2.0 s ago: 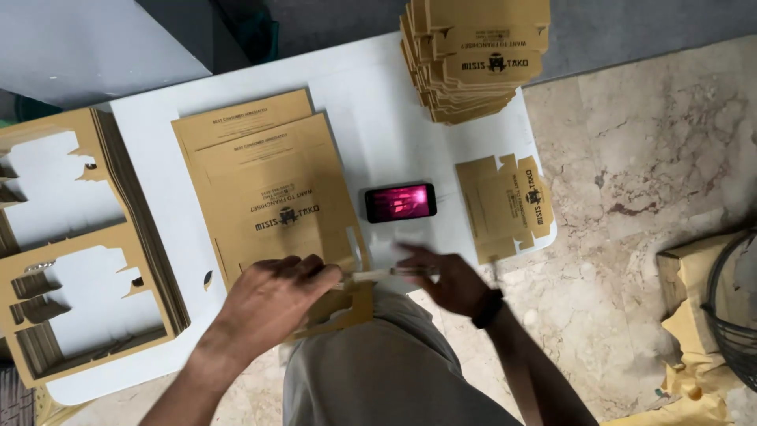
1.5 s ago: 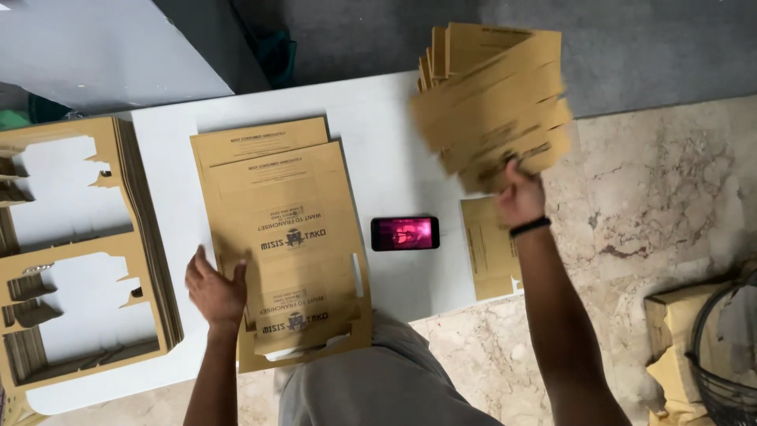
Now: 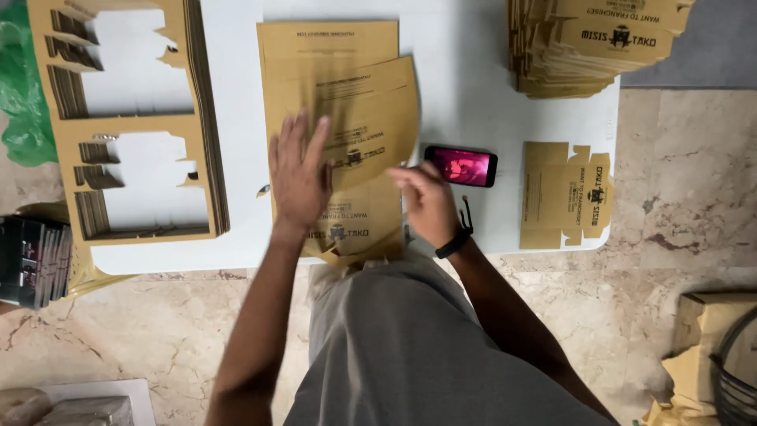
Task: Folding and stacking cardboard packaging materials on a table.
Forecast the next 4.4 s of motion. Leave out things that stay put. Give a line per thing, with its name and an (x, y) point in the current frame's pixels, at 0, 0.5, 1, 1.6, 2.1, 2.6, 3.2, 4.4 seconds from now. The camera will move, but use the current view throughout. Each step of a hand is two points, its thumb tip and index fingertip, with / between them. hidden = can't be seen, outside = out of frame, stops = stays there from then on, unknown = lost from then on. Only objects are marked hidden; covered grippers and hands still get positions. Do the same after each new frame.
die-cut cardboard sheet (outer frame): (345, 160) (348, 260) (314, 185) (350, 210) (348, 222) (344, 215) (340, 216) (349, 213)
left hand: (331, 156)/(323, 117) (321, 206)/(347, 200) (223, 161)/(209, 164) (302, 216)/(295, 221) (311, 220)/(305, 217) (312, 212)/(304, 226) (306, 196)/(300, 212) (311, 242)/(304, 246)
right hand: (407, 179)/(390, 168) (376, 263)/(351, 282) (505, 204)/(514, 183) (357, 230)/(370, 219) (317, 212)/(331, 235) (320, 210)/(332, 238) (320, 202)/(328, 236) (321, 251)/(345, 254)

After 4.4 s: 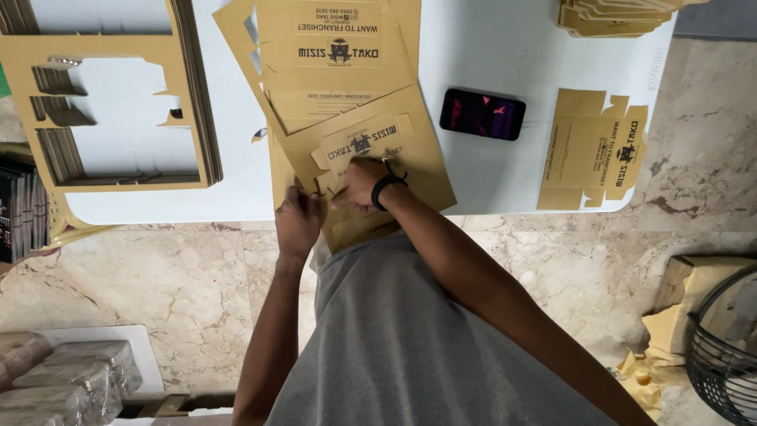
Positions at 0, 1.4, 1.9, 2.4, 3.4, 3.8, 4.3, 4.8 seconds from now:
die-cut cardboard sheet (outer frame): (369, 160) (354, 169) (350, 173) (352, 176) (351, 173) (351, 174) (351, 174) (344, 166)
left hand: (315, 193)/(308, 197) (398, 184)/(391, 141) (400, 189)/(392, 142) (406, 160)/(387, 143) (398, 188)/(392, 141) (401, 187)/(392, 137) (401, 187)/(390, 138) (395, 168)/(384, 128)
right hand: (328, 204)/(355, 207) (403, 142)/(419, 127) (398, 148)/(407, 146) (414, 160)/(416, 149) (407, 169)/(414, 168) (405, 176)/(409, 169) (397, 144)/(400, 154) (401, 146)/(397, 154)

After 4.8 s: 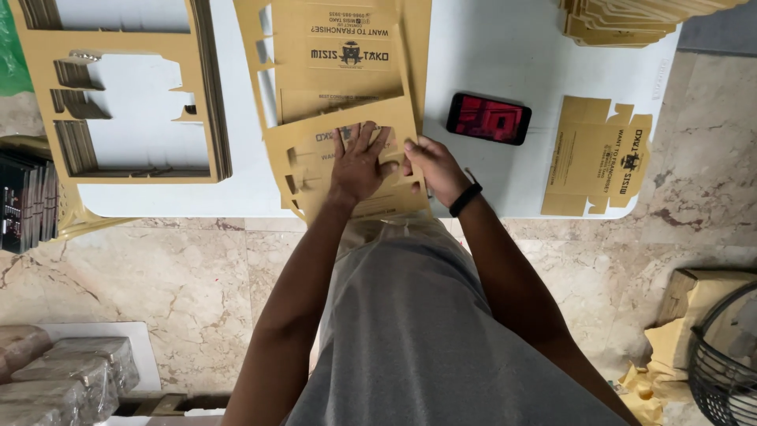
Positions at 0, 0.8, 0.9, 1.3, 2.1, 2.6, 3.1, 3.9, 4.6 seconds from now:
die-cut cardboard sheet (outer frame): (348, 163) (302, 126) (298, 124) (216, 165) (187, 76) (297, 98) (299, 110) (187, 91) (32, 79)
printed cardboard box blanks: hidden (333, 168) (332, 170) (340, 151) (331, 152) (321, 147) (322, 155) stops
left hand: (398, 168)/(388, 128) (262, 149)/(237, 107) (255, 152)/(236, 109) (198, 204)/(176, 148) (227, 142)/(164, 86) (320, 214)/(321, 217) (303, 226)/(306, 233) (225, 138)/(208, 66) (154, 113)/(173, 52)
right hand: (403, 144)/(400, 153) (387, 161)/(386, 152) (398, 143)/(382, 154) (387, 173)/(378, 166) (333, 205)/(350, 174) (326, 208)/(350, 171) (399, 155)/(390, 154) (240, 145)/(244, 107) (179, 164)/(176, 119)

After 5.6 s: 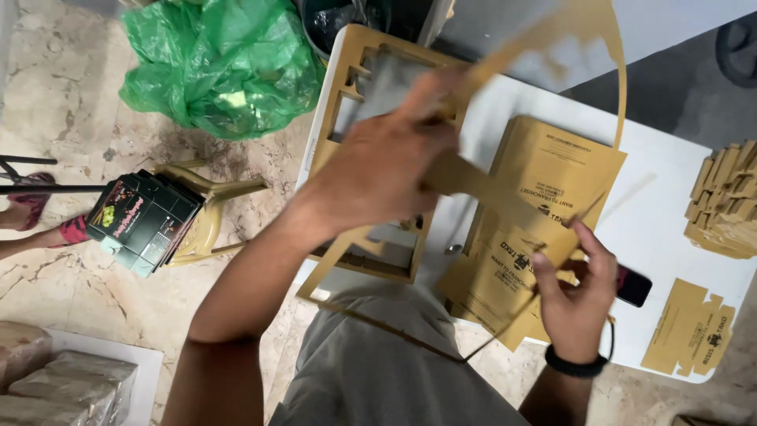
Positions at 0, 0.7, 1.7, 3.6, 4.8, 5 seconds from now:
die-cut cardboard sheet (outer frame): (479, 187) (382, 160) (373, 152) stops
printed cardboard box blanks: (503, 278) (503, 278) (510, 300) outside stops
left hand: (425, 187)/(444, 171) (339, 169)/(346, 142) (424, 233)/(432, 189) (741, 372)/(724, 343) (498, 309)/(479, 293) (493, 303)/(473, 290)
right hand: (538, 254)/(576, 225) (417, 189)/(436, 166) (500, 340)/(496, 328) (693, 263)/(694, 260) (559, 324)/(563, 310) (567, 325)/(569, 311)

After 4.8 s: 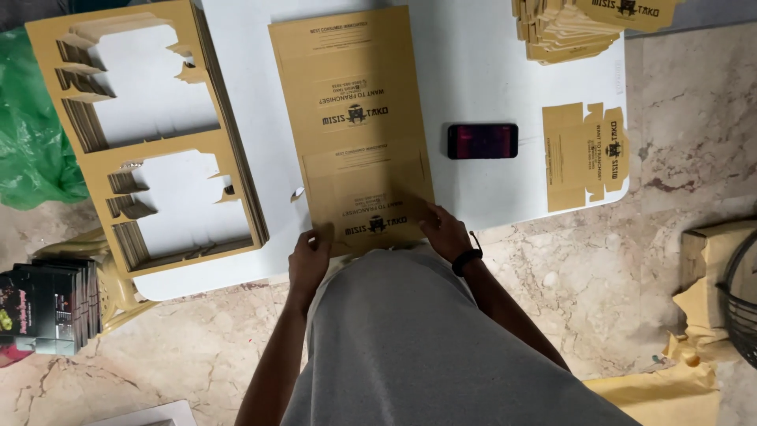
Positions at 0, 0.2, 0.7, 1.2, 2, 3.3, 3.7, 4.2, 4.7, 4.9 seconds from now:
printed cardboard sheet with silver backing: (355, 133) (356, 133) (359, 131) (357, 129) (362, 132) (354, 117) (363, 160) (354, 129) (351, 121) (351, 120)
left hand: (326, 239)/(316, 230) (321, 234)/(311, 231) (322, 232)/(314, 229) (320, 235)/(314, 229) (305, 215)/(299, 205) (298, 130)/(303, 132) (267, 196)/(298, 191) (278, 129)/(282, 135) (324, 157)/(296, 140) (321, 143)/(293, 132)
right hand: (419, 221)/(428, 204) (421, 219)/(428, 202) (450, 309)/(439, 256) (448, 285)/(433, 263) (433, 194)/(437, 166) (429, 96)/(426, 115) (486, 171)/(454, 165) (431, 119)/(435, 111) (420, 145)/(432, 127) (415, 133)/(426, 114)

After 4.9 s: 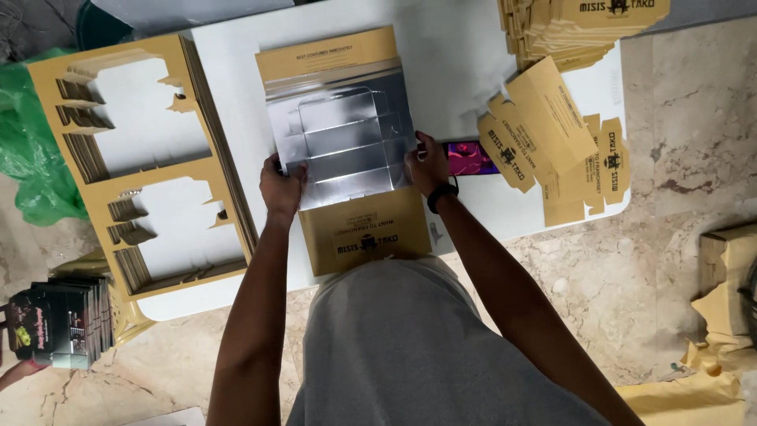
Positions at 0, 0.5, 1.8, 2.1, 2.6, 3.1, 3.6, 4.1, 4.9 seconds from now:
printed cardboard box blanks: (537, 124) (537, 124) (537, 124) (548, 119) (583, 131) (579, 119) stops
printed cardboard sheet with silver backing: (343, 140) (344, 134) (353, 160) (352, 159) (352, 161) (352, 153) (350, 155) (353, 156) (341, 155)
left hand: (311, 166)/(284, 156) (289, 152)/(278, 149) (337, 242)/(328, 227) (331, 242)/(327, 230) (330, 241)/(327, 229) (343, 235)/(332, 228) (322, 253)/(318, 249) (329, 235)/(328, 239) (307, 230)/(303, 233)
right hand: (404, 153)/(415, 133) (405, 133)/(415, 122) (479, 204)/(486, 194) (508, 196)/(519, 176) (602, 186)/(602, 177) (608, 180)/(619, 163) (567, 210)/(586, 193) (347, 216)/(356, 229) (309, 216)/(325, 229)

